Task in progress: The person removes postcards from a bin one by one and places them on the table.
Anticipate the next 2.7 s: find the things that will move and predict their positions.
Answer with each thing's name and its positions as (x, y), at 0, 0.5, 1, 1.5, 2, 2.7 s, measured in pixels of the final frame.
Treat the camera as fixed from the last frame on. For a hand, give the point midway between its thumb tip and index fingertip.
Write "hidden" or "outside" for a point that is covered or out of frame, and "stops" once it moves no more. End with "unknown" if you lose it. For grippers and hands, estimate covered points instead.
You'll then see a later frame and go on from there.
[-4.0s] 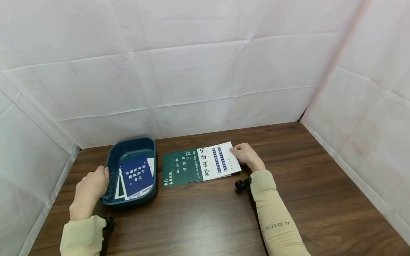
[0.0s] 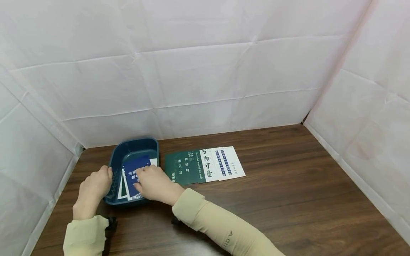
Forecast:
blue postcard with small white text: (137, 173) (140, 172) (136, 172) (135, 173) (132, 170) (129, 165)
right hand: (141, 179) (140, 181) (140, 175) (140, 168) (142, 165) (139, 157)

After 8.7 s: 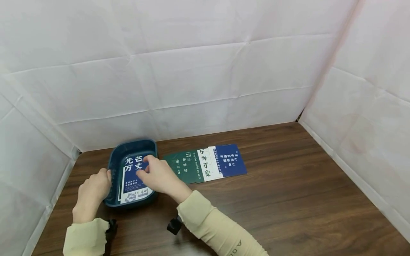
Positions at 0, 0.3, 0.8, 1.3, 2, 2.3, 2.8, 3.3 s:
blue postcard with four large white characters: (136, 174) (136, 174) (135, 174) (131, 173) (128, 170) (128, 167) (128, 168) (131, 161)

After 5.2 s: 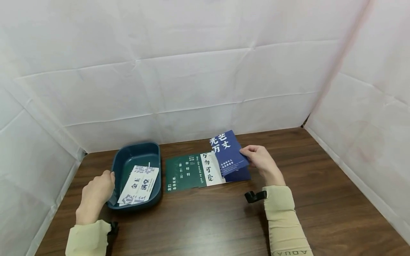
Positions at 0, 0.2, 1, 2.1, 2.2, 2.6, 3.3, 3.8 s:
blue postcard with four large white characters: (229, 153) (238, 154) (243, 162) stops
right hand: (240, 152) (248, 154) (253, 163) (253, 166) (253, 166) (253, 162) (239, 159) (222, 160)

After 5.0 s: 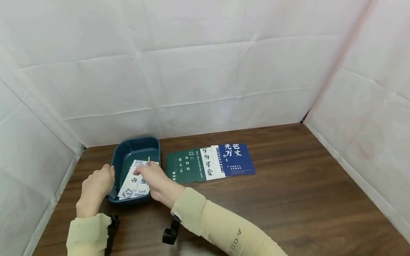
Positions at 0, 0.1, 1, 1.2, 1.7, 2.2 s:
white postcard with lavender corner characters: (138, 180) (138, 179) (134, 179) (134, 177) (130, 172) (127, 168)

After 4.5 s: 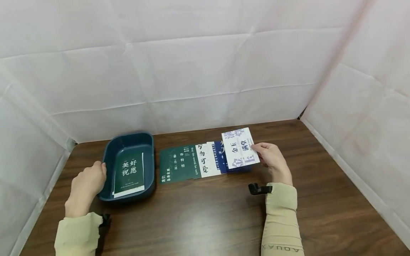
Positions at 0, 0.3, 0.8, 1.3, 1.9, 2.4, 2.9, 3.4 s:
white postcard with lavender corner characters: (240, 148) (249, 149) (246, 151) (244, 154) stops
right hand: (251, 147) (259, 149) (257, 151) (254, 153) (254, 154) (256, 152) (245, 149) (219, 150)

